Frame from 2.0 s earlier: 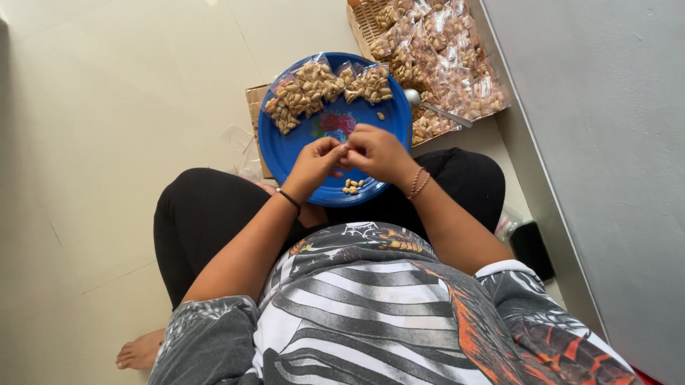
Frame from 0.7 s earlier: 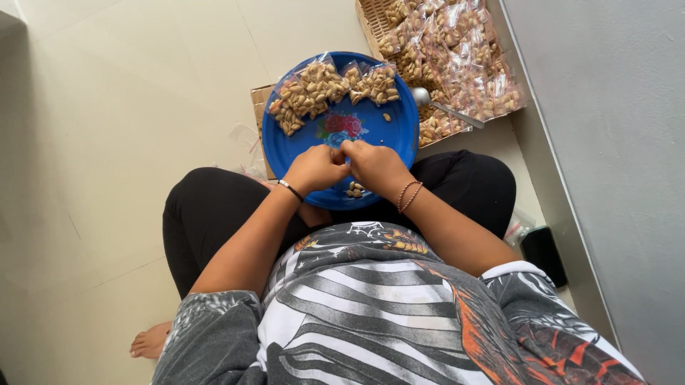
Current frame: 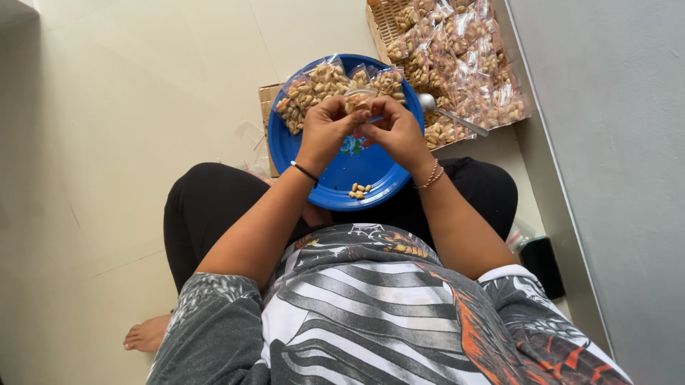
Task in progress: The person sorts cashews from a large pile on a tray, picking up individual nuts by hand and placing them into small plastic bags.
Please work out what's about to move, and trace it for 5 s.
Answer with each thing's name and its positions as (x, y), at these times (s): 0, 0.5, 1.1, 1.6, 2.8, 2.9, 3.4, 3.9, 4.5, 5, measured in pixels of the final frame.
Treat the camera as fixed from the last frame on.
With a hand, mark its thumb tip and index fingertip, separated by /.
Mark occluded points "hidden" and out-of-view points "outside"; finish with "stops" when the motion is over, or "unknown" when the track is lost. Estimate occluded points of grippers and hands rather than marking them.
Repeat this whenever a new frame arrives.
small clear plastic bag of nuts: (359, 104) (359, 111) (354, 111) (356, 122) (353, 82) (352, 74) (354, 69) stops
small clear plastic bag of nuts: hidden hidden hidden hidden hidden hidden hidden (447, 121) (460, 113) (362, 142)
left hand: (371, 110)/(360, 113) (345, 97)/(352, 100) (351, 112)/(345, 87) (355, 115)/(348, 101) (356, 89)/(349, 69) (353, 78)/(346, 59) (356, 67)/(355, 65) (357, 121)/(356, 105) (365, 144)/(368, 132) (371, 152)/(363, 147)
right hand: (360, 126)/(366, 113) (359, 126)/(370, 117) (355, 124)/(368, 104) (359, 132)/(363, 120) (437, 82)/(435, 75) (467, 74)/(466, 69) (452, 106)/(451, 108) (452, 131)/(444, 133) (466, 110)/(468, 118) (367, 138)/(372, 147)

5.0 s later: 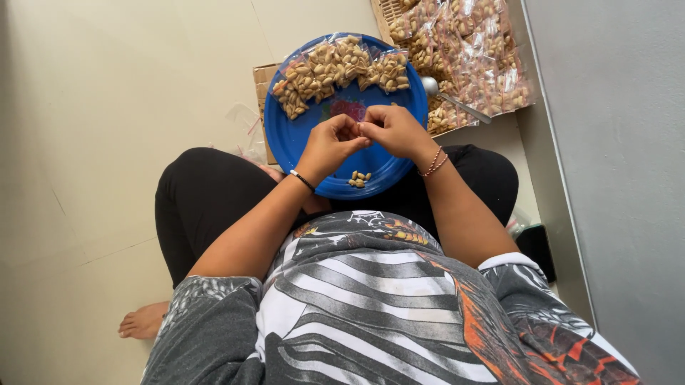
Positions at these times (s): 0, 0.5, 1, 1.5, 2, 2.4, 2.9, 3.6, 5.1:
small clear plastic bag of nuts: (359, 132) (356, 142) (354, 131) (356, 130) (349, 129) (363, 123) (366, 107) (355, 94) (369, 69)
left hand: (368, 142)/(359, 137) (354, 145)/(359, 144) (354, 141)/(357, 139) (352, 138)/(356, 139) (343, 135)/(337, 134) (356, 110)/(356, 108) (375, 117)/(370, 96) (360, 107)/(354, 82) (369, 70)/(368, 57)
right hand: (363, 128)/(369, 137) (360, 141)/(367, 147) (359, 131)/(362, 140) (362, 135)/(369, 141) (358, 137)/(369, 137) (361, 128)/(362, 133) (361, 116)/(367, 126) (354, 116)/(368, 99) (468, 84)/(466, 81)

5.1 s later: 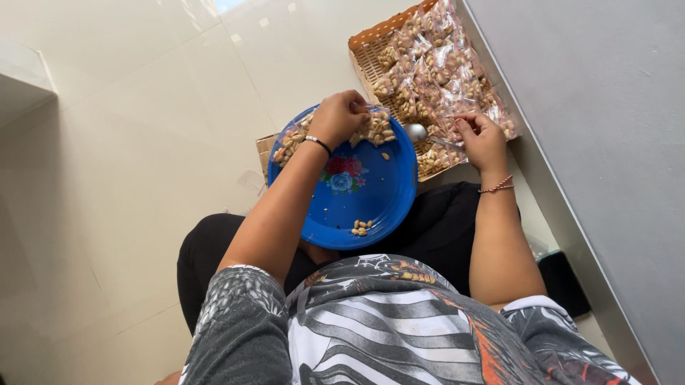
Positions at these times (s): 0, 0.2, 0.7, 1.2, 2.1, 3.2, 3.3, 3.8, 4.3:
small clear plastic bag of nuts: hidden hidden (443, 149) (438, 145) (352, 204) (344, 149) (348, 141) (351, 146) (343, 151)
left hand: (365, 118)/(363, 107) (360, 111)/(360, 97) (365, 144)/(359, 122) (361, 181)/(359, 167) (347, 196)/(347, 200) (352, 150)/(341, 146) (353, 154)/(345, 149) (353, 156)/(351, 150) (345, 151)/(341, 141)
right hand: (459, 122)/(457, 119) (455, 128)/(453, 127) (451, 142)/(449, 145) (444, 144)/(451, 146) (348, 195)/(362, 204) (356, 162)/(358, 144) (357, 156)/(362, 143) (357, 152)/(365, 144) (358, 154)/(361, 148)

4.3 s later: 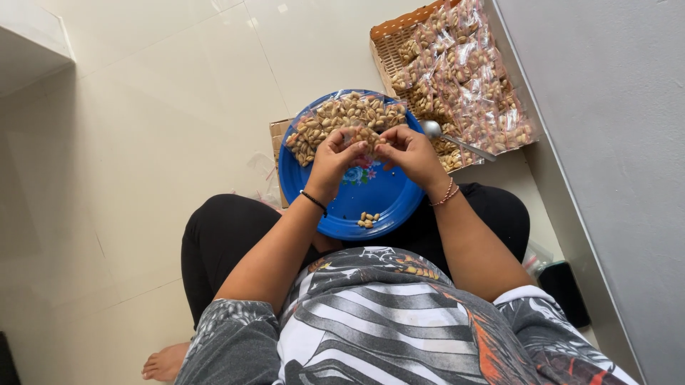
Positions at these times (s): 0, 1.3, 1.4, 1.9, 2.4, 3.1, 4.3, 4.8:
small clear plastic bag of nuts: (363, 142) (342, 109) (344, 109) (356, 111) (342, 110) stops
small clear plastic bag of nuts: hidden hidden hidden hidden (459, 138) (444, 121) (371, 188) (369, 188)
left hand: (364, 142)/(361, 132) (349, 106)/(348, 98) (346, 106)/(343, 98) (364, 121)/(365, 100) (386, 178)/(387, 166) (382, 180)/(383, 170) (366, 187)/(371, 186) (365, 180)/(369, 186)
right hand: (377, 146)/(380, 141) (458, 100)/(458, 97) (486, 98)/(486, 95) (482, 125)/(481, 123) (468, 132)/(464, 131) (456, 119)/(454, 107) (373, 187)/(376, 186) (373, 184)/(374, 185)

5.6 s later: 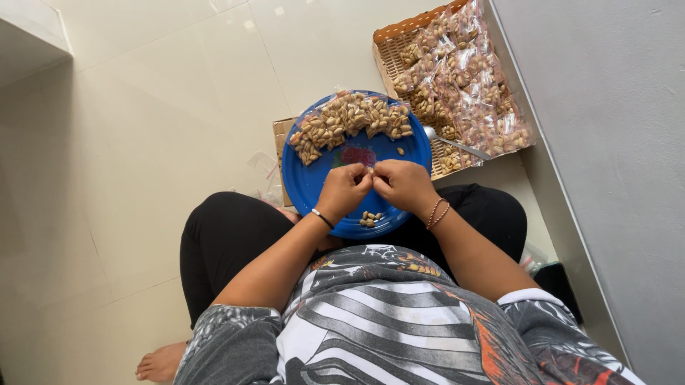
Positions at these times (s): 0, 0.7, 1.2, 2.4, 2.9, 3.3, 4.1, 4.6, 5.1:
small clear plastic bag of nuts: (369, 175) (378, 141) (370, 132) (364, 146) (359, 153) (313, 147) (316, 158) (307, 160) (298, 161)
small clear plastic bag of nuts: hidden hidden hidden hidden hidden hidden (468, 136) (471, 133) (381, 168)
left hand: (368, 176)/(366, 187) (380, 149)/(379, 137) (372, 139)/(362, 126) (375, 150)/(368, 147) (367, 152)/(362, 147) (318, 147)/(308, 132) (315, 139)/(307, 130) (350, 153)/(345, 143) (382, 164)/(383, 170)
right hand: (375, 178)/(384, 185) (385, 112)/(374, 107) (373, 147)/(379, 137) (374, 162)/(378, 151) (372, 159)/(370, 157) (406, 135)/(406, 126) (472, 132)/(470, 132) (477, 132)/(481, 133) (384, 171)/(395, 169)

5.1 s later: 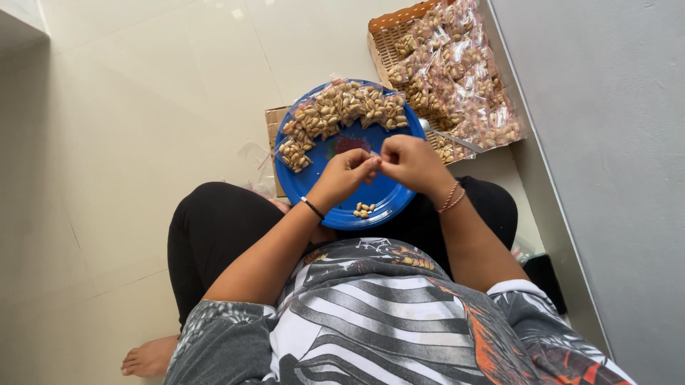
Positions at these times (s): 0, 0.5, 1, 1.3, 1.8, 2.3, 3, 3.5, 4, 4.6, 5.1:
small clear plastic bag of nuts: (376, 164) (370, 166) (370, 155) (359, 149) (360, 154) (364, 140) (358, 129) (357, 135) (347, 143) (285, 121) (287, 124)
left hand: (377, 160)/(377, 165) (363, 164)/(361, 173) (368, 160)/(364, 141) (346, 140)/(347, 140) (352, 136)/(354, 139) (363, 136)/(358, 127) (354, 132)/(349, 110) (362, 142)/(353, 124) (354, 149)/(348, 132) (294, 126)/(287, 111) (291, 131)/(276, 98)
right hand: (379, 167)/(390, 165) (369, 166)/(377, 169) (368, 141)/(368, 138) (357, 145)/(356, 131) (357, 149)/(363, 155) (360, 149)/(364, 144) (364, 143)/(370, 126) (362, 147)/(365, 145) (356, 151)/(355, 154) (491, 96)/(490, 92) (467, 109)/(469, 105)

